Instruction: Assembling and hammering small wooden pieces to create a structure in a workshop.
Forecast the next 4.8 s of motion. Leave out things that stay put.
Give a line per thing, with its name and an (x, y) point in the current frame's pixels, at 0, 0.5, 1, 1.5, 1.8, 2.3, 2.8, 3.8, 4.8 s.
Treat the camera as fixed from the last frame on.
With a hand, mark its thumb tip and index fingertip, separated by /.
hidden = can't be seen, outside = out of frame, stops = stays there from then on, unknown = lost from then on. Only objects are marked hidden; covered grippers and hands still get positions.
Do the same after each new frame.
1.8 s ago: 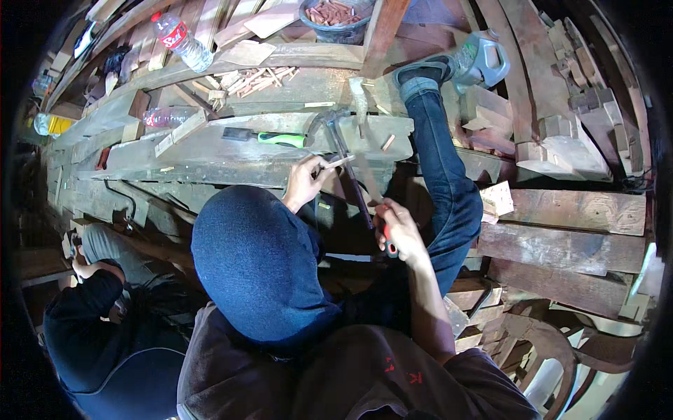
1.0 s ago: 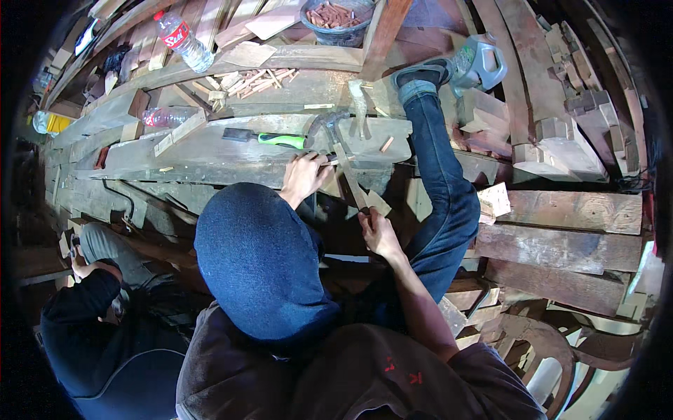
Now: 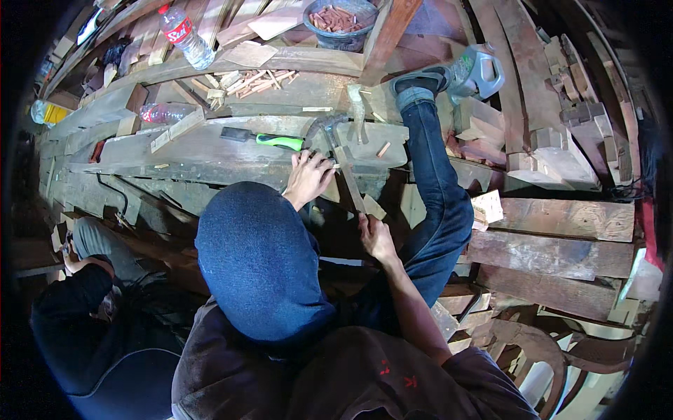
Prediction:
metal file with red and black handle: (352, 189) (350, 188) (349, 190) (351, 190) (354, 186) (381, 186) (379, 192) (363, 185) (364, 184)
long thin wooden stick: hidden hidden hidden hidden hidden (350, 152) (343, 153) (335, 154) (341, 158)
left hand: (333, 171)/(332, 165) (332, 173)/(331, 170) (331, 174)/(330, 170) (329, 171)/(329, 166) (328, 163)/(328, 158) (343, 160)/(340, 154) (340, 158)/(337, 153) (331, 155)/(324, 159) (338, 162)/(328, 162)
right hand: (362, 214)/(365, 225) (359, 214)/(363, 222) (360, 211)/(364, 221) (356, 221)/(364, 223) (365, 220)/(371, 218) (384, 217)/(386, 219) (383, 223)/(385, 224) (374, 208)/(379, 213) (371, 207)/(375, 212)

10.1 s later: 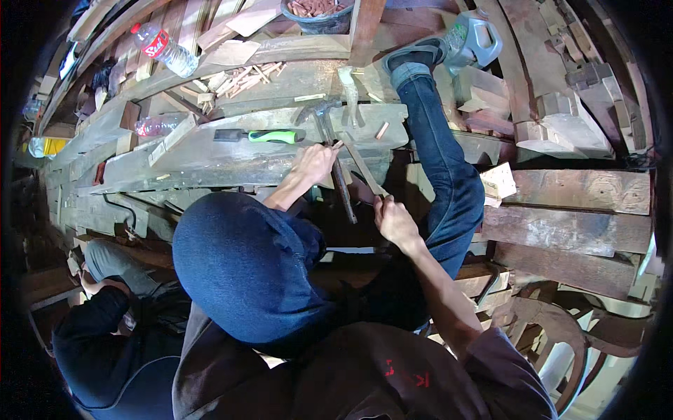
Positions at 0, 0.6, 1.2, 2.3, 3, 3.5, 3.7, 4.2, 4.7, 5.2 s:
metal file with red and black handle: (369, 178) (364, 165) (363, 163) (366, 177) (366, 161) (364, 169) stops
long thin wooden stick: (335, 146) (338, 145) (338, 144) (335, 144) (325, 142) (327, 141) (330, 143) (328, 144) (330, 145) (330, 127)
short pale wooden peg: (382, 130) (382, 130) (382, 130) (382, 130) (382, 130) (382, 130) (382, 130) (388, 122) (426, 118) (394, 132)
left hand: (338, 150)/(326, 160) (342, 149)/(329, 158) (342, 149)/(330, 158) (338, 147)/(326, 157) (326, 146)/(315, 154) (332, 145)/(321, 157) (329, 147)/(318, 157) (330, 149)/(319, 159) (328, 150)/(324, 155) (323, 129)/(310, 150)
right hand: (374, 203)/(382, 202) (375, 195)/(377, 187) (371, 195)/(375, 187) (371, 198)/(380, 203) (358, 183)/(368, 180) (384, 157)/(396, 154) (378, 142)/(392, 147) (386, 133)/(386, 138) (436, 130)/(424, 142) (396, 139)/(396, 144)

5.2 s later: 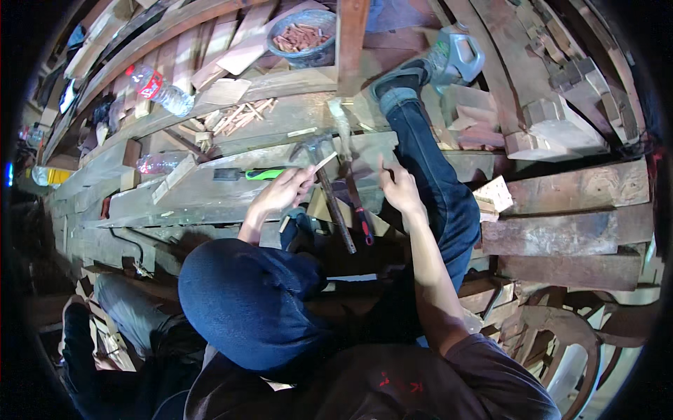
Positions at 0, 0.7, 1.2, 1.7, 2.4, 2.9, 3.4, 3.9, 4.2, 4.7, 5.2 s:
long thin wooden stick: (318, 166) (381, 132) (404, 148) (390, 141) (376, 142) (294, 92) (228, 122) stops
short pale wooden peg: (381, 163) hidden hidden hidden hidden hidden (364, 165) stops
left hand: (312, 167)/(301, 188) (354, 142)/(325, 146) (371, 159)/(357, 148) (360, 131)/(355, 120) (357, 116)/(354, 107) (270, 77)/(266, 78) (242, 139)/(241, 138) (243, 123)/(242, 133) stops
right hand: (383, 169)/(385, 173) (411, 153)/(400, 141) (416, 159)/(408, 166) (392, 171)/(383, 173) (385, 173)/(368, 183) (384, 173)/(375, 177) (377, 170)/(372, 177) (371, 171)/(368, 179) stops

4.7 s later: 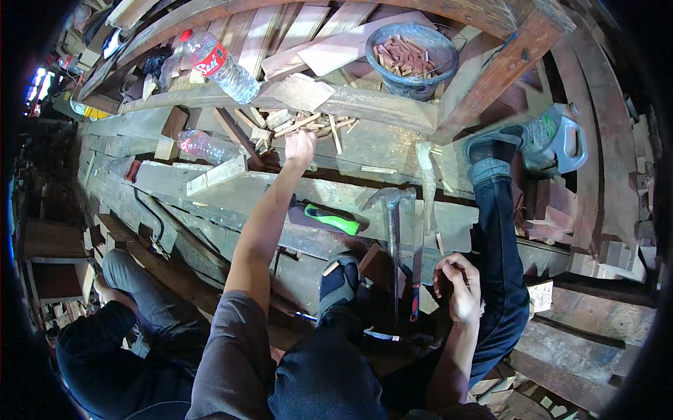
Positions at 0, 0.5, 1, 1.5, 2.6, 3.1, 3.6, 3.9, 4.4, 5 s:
short pale wooden peg: (440, 244) (440, 244) (440, 244) (449, 235) (450, 234) (449, 234) (448, 234) (448, 235) (452, 238) (434, 168)
short reddish wooden peg: hidden hidden (400, 185) (430, 220) (438, 231) (438, 232) (437, 232) (439, 233) (411, 51) hidden
left hand: (308, 136)/(306, 142) (310, 134)/(307, 141) (402, 194)/(401, 192) (426, 231)/(424, 227) (433, 245)/(434, 238) (433, 246)/(434, 239) (431, 245)/(432, 240) (434, 245)/(435, 241) (411, 65)/(404, 63) (299, 148)/(305, 143)
right hand: (446, 264)/(441, 270) (444, 264)/(436, 270) (450, 257)/(456, 249) (441, 246)/(442, 248) (441, 246)/(440, 249) (441, 246)/(440, 250) (438, 247)/(438, 250) (445, 248)/(443, 250) (448, 248)/(446, 251) (435, 180)/(444, 182)

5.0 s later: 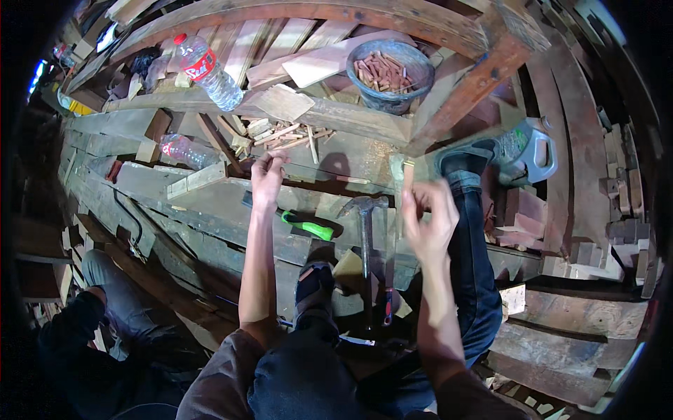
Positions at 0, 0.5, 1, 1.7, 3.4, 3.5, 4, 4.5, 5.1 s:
small wooden peg piece: hidden hidden hidden hidden (351, 164) (357, 165) (297, 144) (401, 245) (413, 246)
left hand: (284, 156)/(289, 152) (286, 142)/(286, 139) (291, 154)/(287, 152) (315, 138)/(308, 135) (346, 168)/(342, 163) (348, 171)/(346, 167) (296, 154)/(299, 155) (404, 250)/(401, 247) (304, 163)/(298, 162)
right hand: (409, 188)/(417, 190) (407, 174)/(415, 170) (413, 255)/(426, 229) (408, 259)/(422, 230) (410, 255)/(423, 231) (410, 255)/(423, 231) (411, 253)/(424, 232) (413, 240)/(409, 237) (420, 238)/(422, 242)

